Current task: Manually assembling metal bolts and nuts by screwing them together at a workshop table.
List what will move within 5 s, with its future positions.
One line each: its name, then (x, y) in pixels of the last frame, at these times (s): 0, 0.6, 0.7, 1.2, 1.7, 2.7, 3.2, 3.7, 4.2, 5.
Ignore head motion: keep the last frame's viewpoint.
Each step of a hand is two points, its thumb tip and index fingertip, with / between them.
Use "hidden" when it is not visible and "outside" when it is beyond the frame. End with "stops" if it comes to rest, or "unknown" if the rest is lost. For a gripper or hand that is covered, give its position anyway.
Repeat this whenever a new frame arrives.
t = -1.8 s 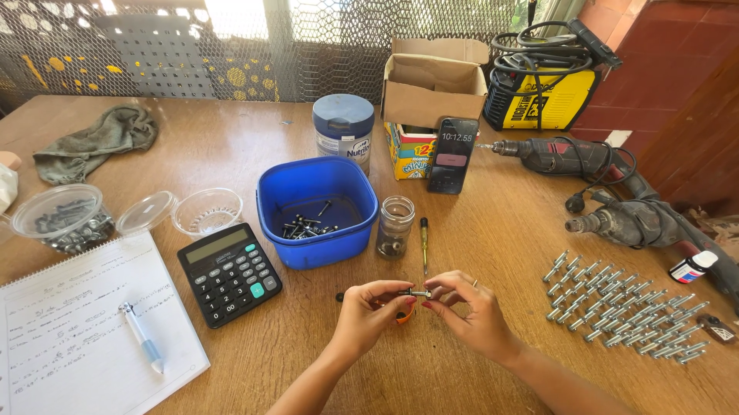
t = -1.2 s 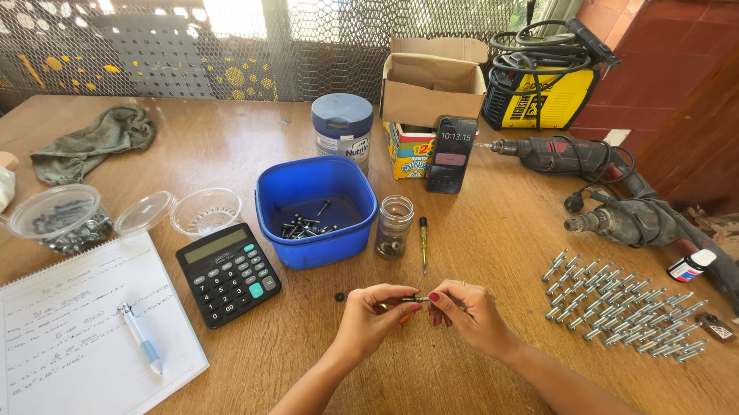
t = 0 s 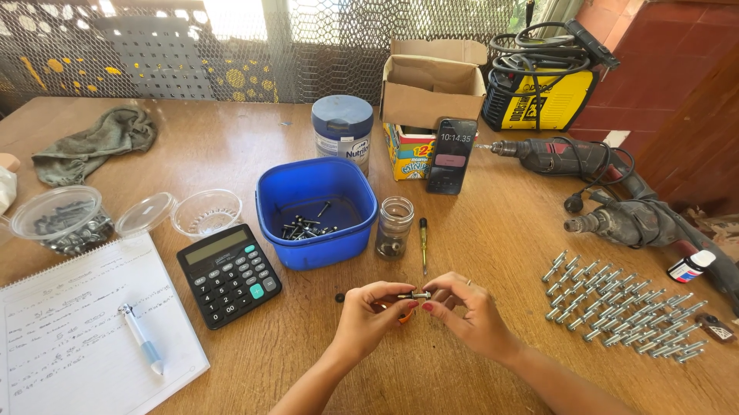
right hand: (425, 308)/(422, 292) (431, 303)/(426, 309) (431, 302)/(427, 312) (428, 306)/(425, 296) (425, 310)/(421, 295) (429, 308)/(425, 294) (433, 301)/(436, 320) (430, 307)/(424, 294) (430, 301)/(434, 321) (431, 303)/(426, 316)

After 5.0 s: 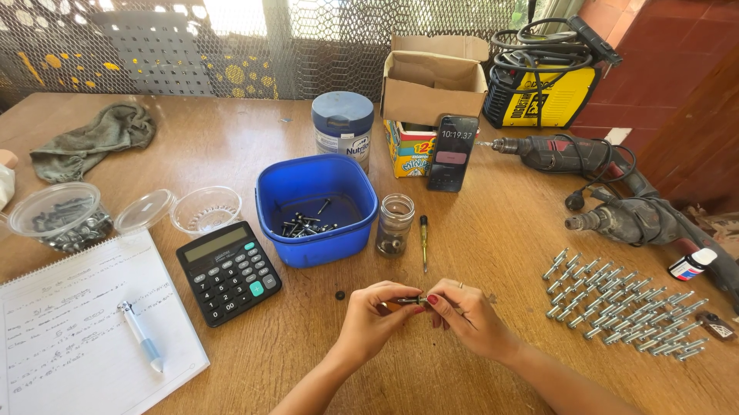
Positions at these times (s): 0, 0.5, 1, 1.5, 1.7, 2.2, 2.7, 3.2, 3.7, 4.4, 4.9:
left hand: (423, 309)/(423, 295) (422, 310)/(422, 295) (424, 309)/(422, 294) (418, 307)/(417, 292) (423, 309)/(420, 294) (421, 307)/(418, 291) (424, 309)/(421, 293) (422, 309)/(422, 298) (423, 310)/(422, 298) (418, 306)/(415, 269) (415, 303)/(414, 268)

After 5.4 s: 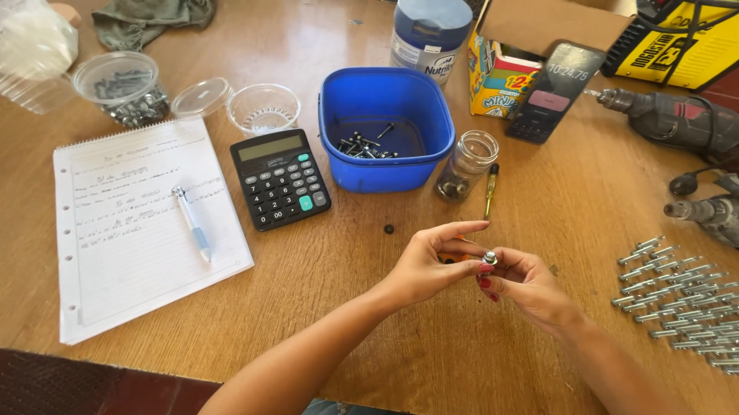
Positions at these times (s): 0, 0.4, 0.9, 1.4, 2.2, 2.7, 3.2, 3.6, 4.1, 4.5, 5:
silver bolt with black washer: (488, 261) (485, 257) (488, 261) (362, 131) hidden hidden hidden hidden hidden hidden hidden
silver hex bolt: hidden hidden hidden hidden (650, 241) (629, 256) (546, 235) (523, 253) (502, 254) (500, 263) (494, 241)
small black washer: hidden hidden hidden hidden hidden hidden hidden hidden (451, 227) (455, 232) (472, 241)
left hand: (492, 270)/(495, 225) (484, 266)/(485, 224) (490, 273)/(495, 231) (370, 152)/(383, 141) (451, 254)/(437, 256) (434, 251)/(427, 261) (451, 258)/(450, 253) (453, 262)/(454, 260) (452, 229)/(451, 217) (463, 242)/(457, 224) (473, 247)/(469, 236)
right hand: (480, 281)/(481, 272) (486, 272)/(472, 266) (476, 280)/(479, 272) (481, 287)/(470, 281) (638, 244)/(661, 233) (638, 256)/(634, 252) (554, 239)/(552, 232) (533, 254)/(524, 246) (513, 254)/(506, 251) (515, 266)/(517, 260) (508, 244)/(501, 238)

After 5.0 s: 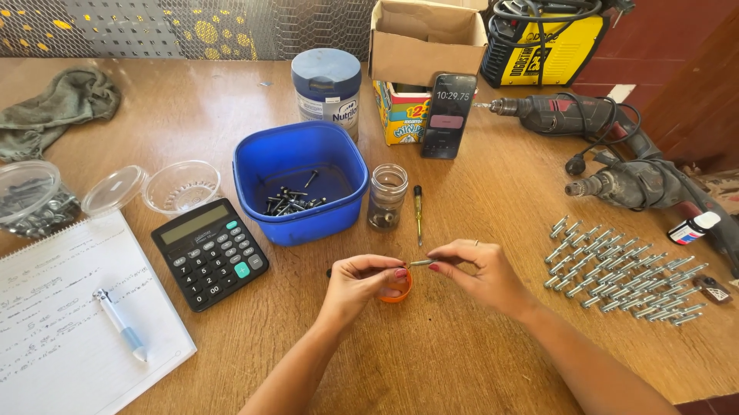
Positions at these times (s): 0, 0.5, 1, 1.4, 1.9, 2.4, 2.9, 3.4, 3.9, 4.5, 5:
silver hex bolt: (420, 263) (417, 270) (419, 267) (421, 272) (420, 268) (418, 264) (437, 257) (424, 265) (416, 266) (420, 268) (417, 277)
small black washer: (404, 266) (405, 269) (404, 267) (410, 271) (407, 267) (405, 264) (424, 257) (409, 269) (404, 268) (408, 268) (408, 275)
left hand: (405, 273)/(401, 262) (403, 269)/(402, 260) (410, 276)/(405, 258) (413, 281)/(410, 264) (407, 275)/(406, 259) (406, 273)/(405, 259) (426, 269)/(429, 252) (413, 282)/(415, 264) (406, 279)/(407, 263) (414, 279)/(413, 265) (412, 285)/(409, 267)
right hand: (433, 262)/(426, 258) (426, 273)/(422, 266) (426, 270)/(426, 262) (430, 268)/(428, 276) (426, 275)/(424, 262) (430, 271)/(424, 252) (454, 255)/(448, 265) (438, 271)/(434, 258) (429, 280)/(426, 257) (434, 270)/(426, 274) (428, 273)/(424, 277)

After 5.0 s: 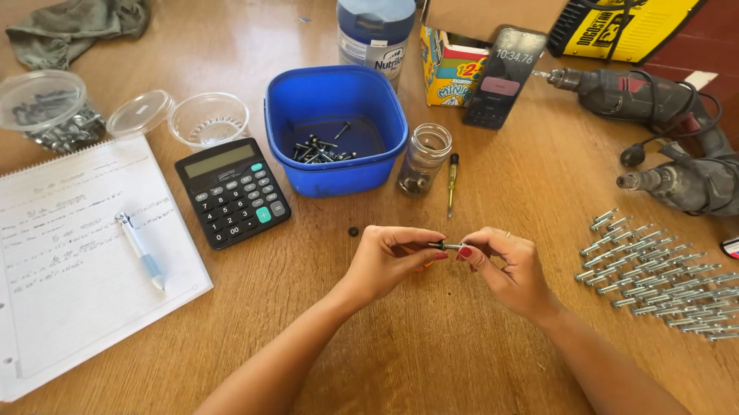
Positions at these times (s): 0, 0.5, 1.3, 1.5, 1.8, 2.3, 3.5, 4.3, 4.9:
right hand: (463, 244)/(458, 248) (453, 248)/(453, 236) (458, 246)/(456, 235) (458, 245)/(452, 241) (461, 236)/(455, 265) (456, 247)/(455, 239) (463, 236)/(458, 273) (457, 239)/(451, 266) (455, 249)/(448, 249)

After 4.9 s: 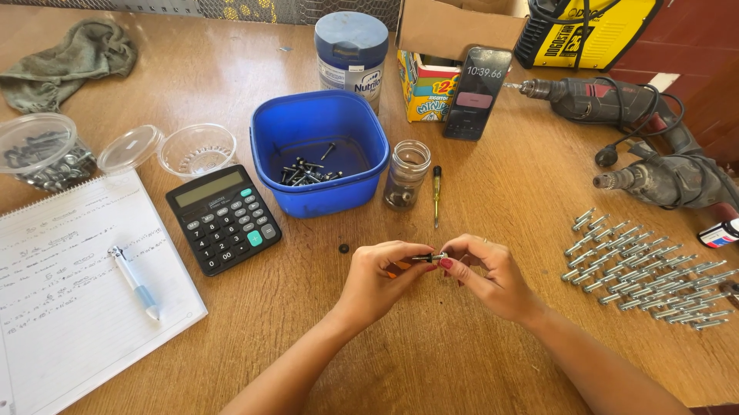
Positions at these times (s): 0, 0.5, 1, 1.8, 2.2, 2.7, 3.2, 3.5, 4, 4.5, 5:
right hand: (444, 258)/(437, 258) (442, 261)/(441, 250) (448, 249)/(446, 280) (446, 250)/(443, 275) (446, 257)/(438, 256) (444, 262)/(441, 249) (440, 263)/(439, 255) (446, 252)/(440, 279) (444, 260)/(437, 263) (440, 263)/(435, 260) (447, 254)/(437, 271)

